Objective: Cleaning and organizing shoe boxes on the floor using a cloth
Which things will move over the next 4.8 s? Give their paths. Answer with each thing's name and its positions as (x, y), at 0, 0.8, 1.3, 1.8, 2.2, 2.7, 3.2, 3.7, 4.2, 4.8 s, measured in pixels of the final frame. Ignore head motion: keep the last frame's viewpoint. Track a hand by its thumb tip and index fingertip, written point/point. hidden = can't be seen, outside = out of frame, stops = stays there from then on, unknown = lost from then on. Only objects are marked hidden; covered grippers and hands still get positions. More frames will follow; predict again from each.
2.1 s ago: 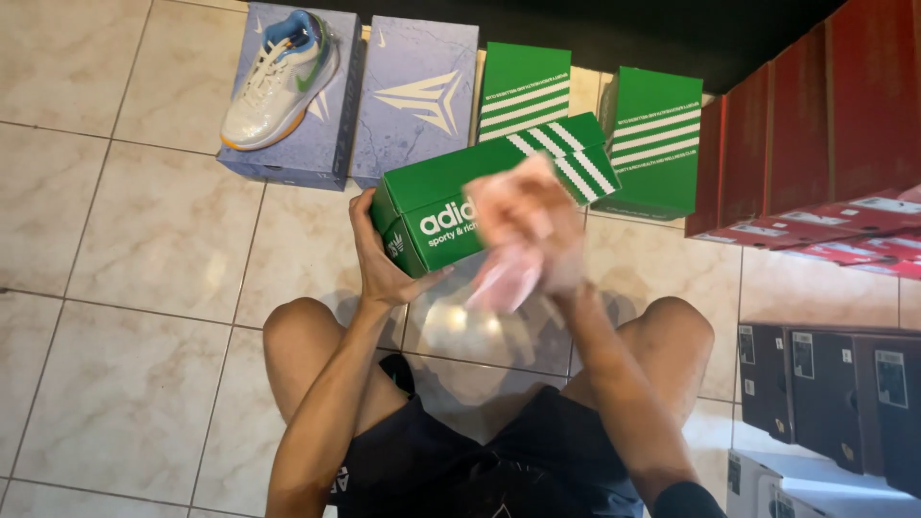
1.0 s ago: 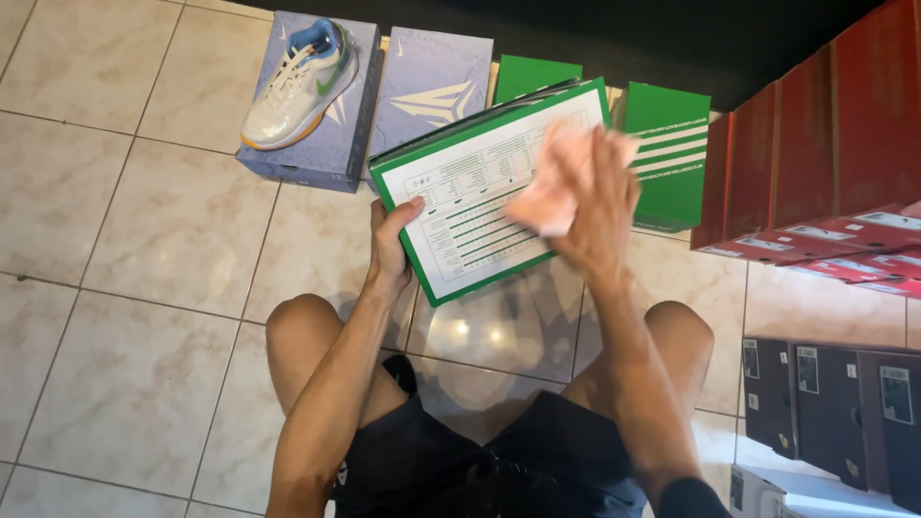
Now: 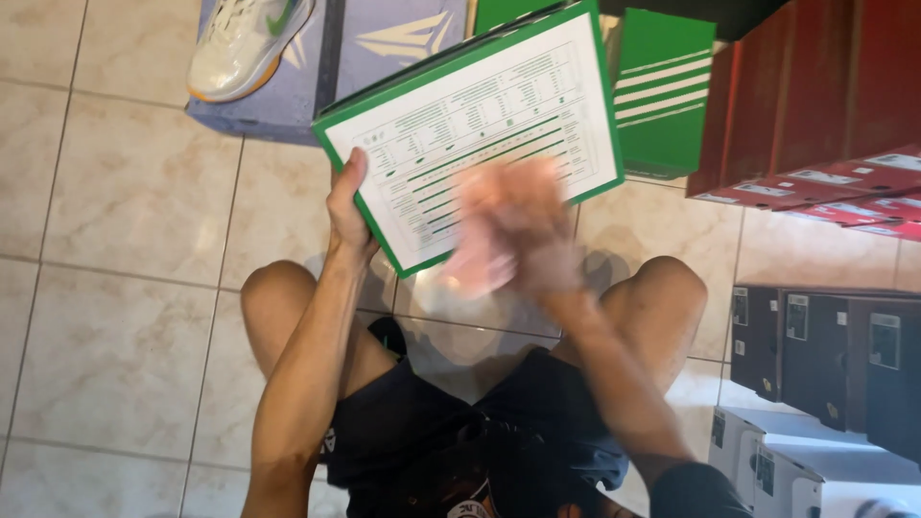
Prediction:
green Adidas shoe box: (469, 138) (460, 151) (485, 139) (493, 141) (490, 137) (474, 134) (452, 124) (460, 133) (484, 146) (498, 146)
pink cleaning cloth: (497, 223) (541, 141) (598, 197) (576, 208) (499, 249) (668, 135) (613, 182) (539, 231) (569, 200) (586, 176)
left hand: (359, 155)/(373, 134) (361, 161)/(380, 154) (364, 175)/(397, 168) (372, 178)/(406, 168) (368, 181)/(397, 168) (361, 178)/(381, 156) (371, 172)/(339, 131) (487, 237)/(410, 145) (476, 241)/(490, 233) (507, 317)/(504, 223)
right hand: (498, 221)/(474, 191) (494, 173)/(522, 118) (574, 187)/(562, 192) (564, 198)/(575, 191) (522, 221)/(501, 214) (642, 137)/(633, 110) (616, 164)/(586, 155) (575, 213)/(543, 210) (593, 170)/(538, 178) (562, 187)/(537, 191)

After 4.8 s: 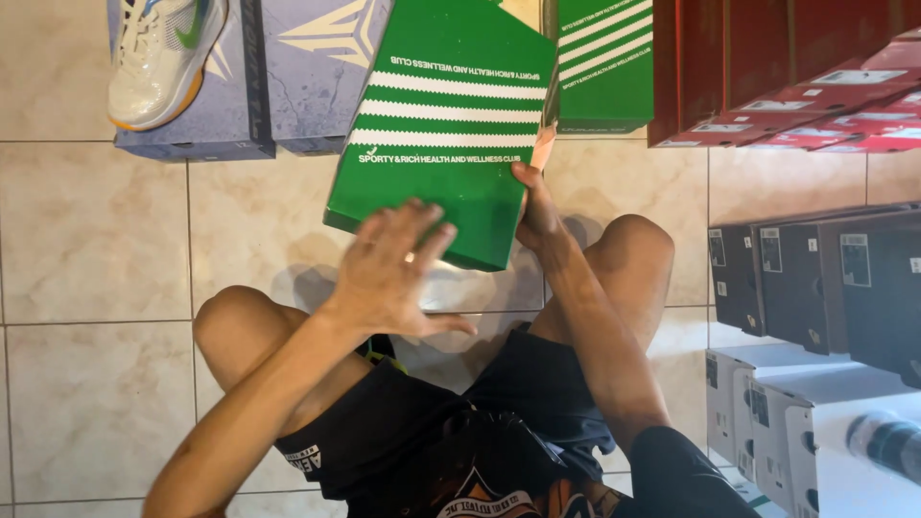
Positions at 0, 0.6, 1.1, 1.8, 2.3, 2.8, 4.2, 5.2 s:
green Adidas shoe box: (446, 132) (432, 144) (403, 114) (467, 72) (599, 8) (607, 10) (588, 62) (588, 62)
green Adidas shoe box: outside outside outside outside outside outside outside (423, 102)
pink cleaning cloth: (543, 150) (532, 152) (483, 256) (488, 226) (590, 123) (583, 108) (507, 197) (504, 237)
left hand: (471, 315)/(449, 221) (358, 194)/(350, 142) (362, 172)/(335, 126) (363, 147)/(342, 126) (382, 186)/(365, 157) (380, 181)/(368, 164) (387, 179)/(380, 162) (400, 206)/(385, 200)
right hand: (518, 165)/(496, 172) (519, 187)/(510, 186) (468, 240)/(484, 202) (521, 171)/(495, 164) (632, 59)/(598, 94) (618, 46)/(585, 65) (510, 152)/(514, 164) (469, 180)/(498, 207)

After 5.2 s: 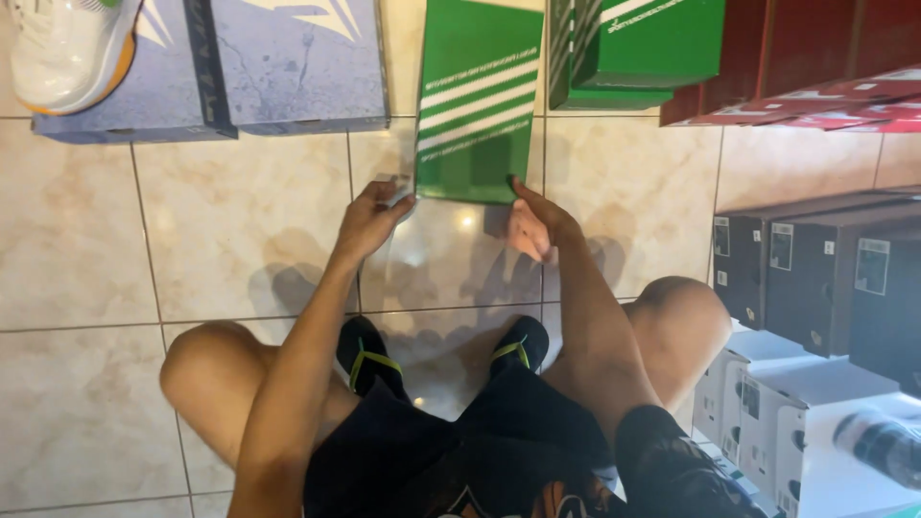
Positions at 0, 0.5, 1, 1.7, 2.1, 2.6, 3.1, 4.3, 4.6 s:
green Adidas shoe box: (478, 101) (487, 131) (490, 134) (412, 56) (448, 124) (438, 114) (486, 124) (457, 102) (439, 109)
pink cleaning cloth: (528, 232) (538, 227) (559, 218) (629, 117) (459, 149) (418, 153) (406, 39) (406, 120) (479, 117)
left hand: (418, 201)/(397, 190) (446, 161)/(424, 165) (429, 147)/(411, 134) (343, 127)/(317, 85) (399, 183)/(372, 125) (392, 172)/(366, 122) (412, 170)/(391, 126) (400, 151)/(378, 117) (402, 147)/(374, 127)
right hand: (496, 171)/(519, 195) (505, 191)/(521, 174) (523, 184)/(523, 166) (679, 87)/(680, 11) (438, 161)/(491, 73) (423, 190)/(420, 114) (436, 75)/outside (428, 139)/(419, 84) (484, 132)/(494, 86)

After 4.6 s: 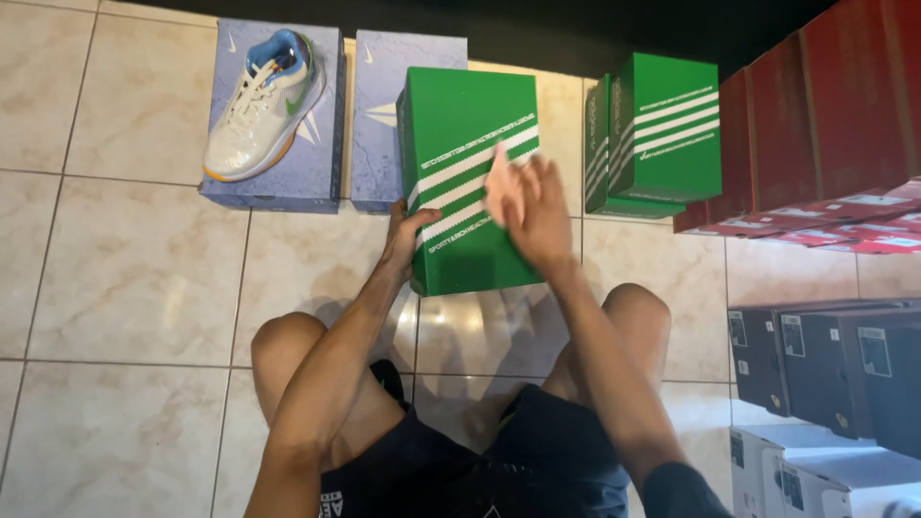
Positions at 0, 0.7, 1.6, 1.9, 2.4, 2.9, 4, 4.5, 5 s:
green Adidas shoe box: (472, 180) (490, 192) (488, 209) (495, 187) (480, 179) (468, 173) (429, 150) (449, 180) (443, 185)
pink cleaning cloth: (502, 187) (553, 100) (511, 92) (562, 73) (562, 101) (500, 126) (498, 232) (532, 203) (570, 171)
left hand: (439, 209)/(415, 197) (472, 252)/(428, 192) (477, 257)/(429, 183) (475, 262)/(424, 178) (464, 255)/(416, 177) (419, 214)/(399, 183) (379, 186)/(400, 178) (372, 202)/(401, 186) (372, 213)/(409, 196)
right hand: (505, 198)/(515, 165) (539, 123)/(559, 91) (459, 137)/(463, 99) (573, 81)/(553, 74) (535, 142)/(548, 107) (478, 167)/(487, 123) (466, 262)/(478, 235) (538, 222)/(515, 204) (574, 197)/(552, 179)

